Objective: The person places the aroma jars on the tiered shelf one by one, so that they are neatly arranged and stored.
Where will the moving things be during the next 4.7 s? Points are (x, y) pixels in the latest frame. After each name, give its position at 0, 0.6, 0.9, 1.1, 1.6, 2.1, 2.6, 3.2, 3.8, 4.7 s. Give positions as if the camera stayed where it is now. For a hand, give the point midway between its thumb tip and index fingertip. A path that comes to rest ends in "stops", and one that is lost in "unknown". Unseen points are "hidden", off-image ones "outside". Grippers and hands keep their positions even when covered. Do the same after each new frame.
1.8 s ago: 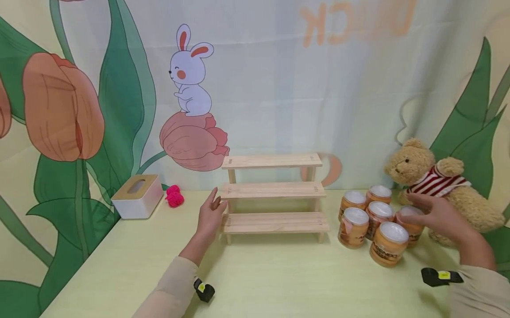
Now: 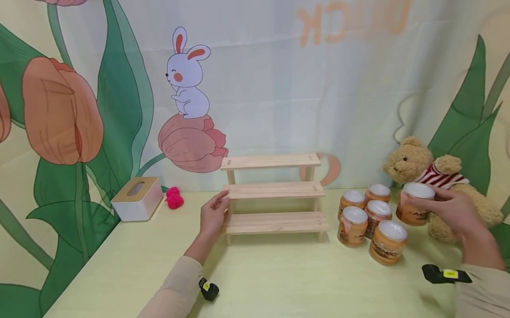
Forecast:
orange aroma jar with white lid: (414, 204) (406, 192) (384, 189) (369, 191) (335, 194) (297, 189) (279, 182) (264, 166) (255, 155) (249, 148)
right hand: (404, 188) (396, 177) (375, 176) (362, 177) (326, 181) (290, 178) (273, 170) (259, 157) (251, 146) (247, 140)

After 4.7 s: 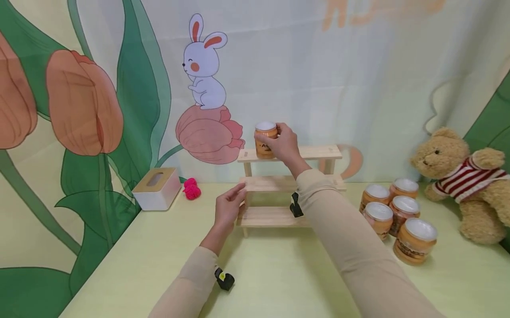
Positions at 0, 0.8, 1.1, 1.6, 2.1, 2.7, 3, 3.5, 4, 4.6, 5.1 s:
right hand: (264, 132) (279, 149) (288, 161) (337, 175) (384, 182) (409, 196) (396, 196) (391, 199) (395, 200) (397, 200) (401, 199)

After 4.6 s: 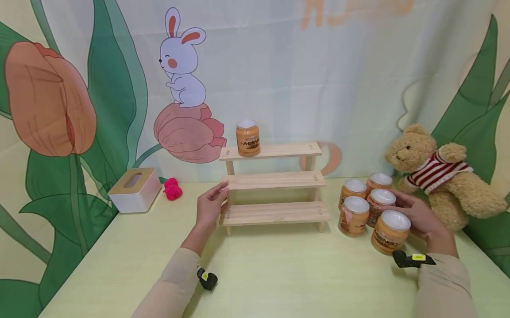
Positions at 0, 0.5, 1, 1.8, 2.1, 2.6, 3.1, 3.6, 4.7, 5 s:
orange aroma jar with pink-patterned label: (379, 206) (384, 204) (379, 196) (370, 178) (339, 181) (314, 188) (296, 193) (292, 176) (293, 142) (292, 140)

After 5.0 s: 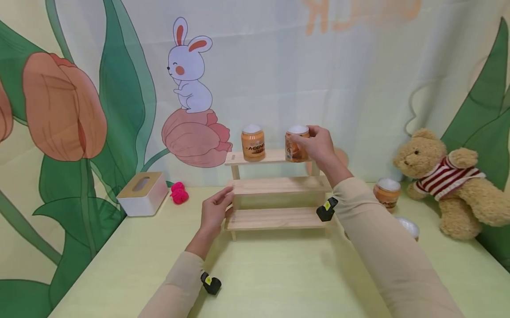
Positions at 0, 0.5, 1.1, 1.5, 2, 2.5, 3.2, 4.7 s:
right hand: (294, 134) (293, 131) (301, 139) (300, 149) (311, 159) (328, 163) (368, 188) (385, 221)

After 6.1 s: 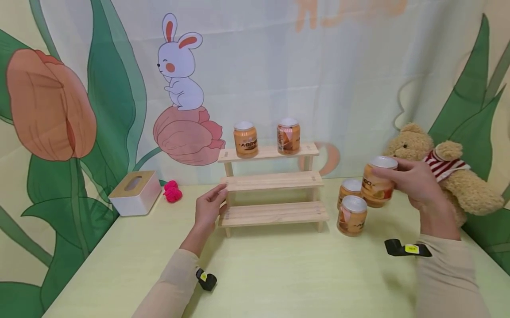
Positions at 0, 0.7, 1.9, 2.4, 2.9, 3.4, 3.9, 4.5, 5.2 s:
orange aroma jar with white lid: (379, 181) (347, 179) (301, 191) (283, 199) (266, 188) (256, 179) (254, 174) (250, 170) (251, 170)
right hand: (365, 165) (336, 165) (291, 178) (274, 186) (257, 176) (250, 168) (249, 165) (249, 160) (253, 161)

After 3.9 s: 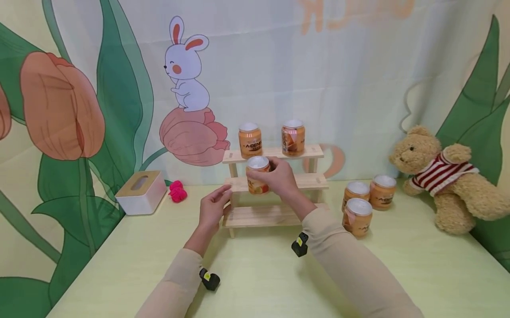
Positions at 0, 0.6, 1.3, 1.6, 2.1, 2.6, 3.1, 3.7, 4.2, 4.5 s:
right hand: (254, 166) (253, 161) (258, 162) (265, 167) (280, 177) (306, 167) (352, 156) (378, 164) (379, 176) (376, 175)

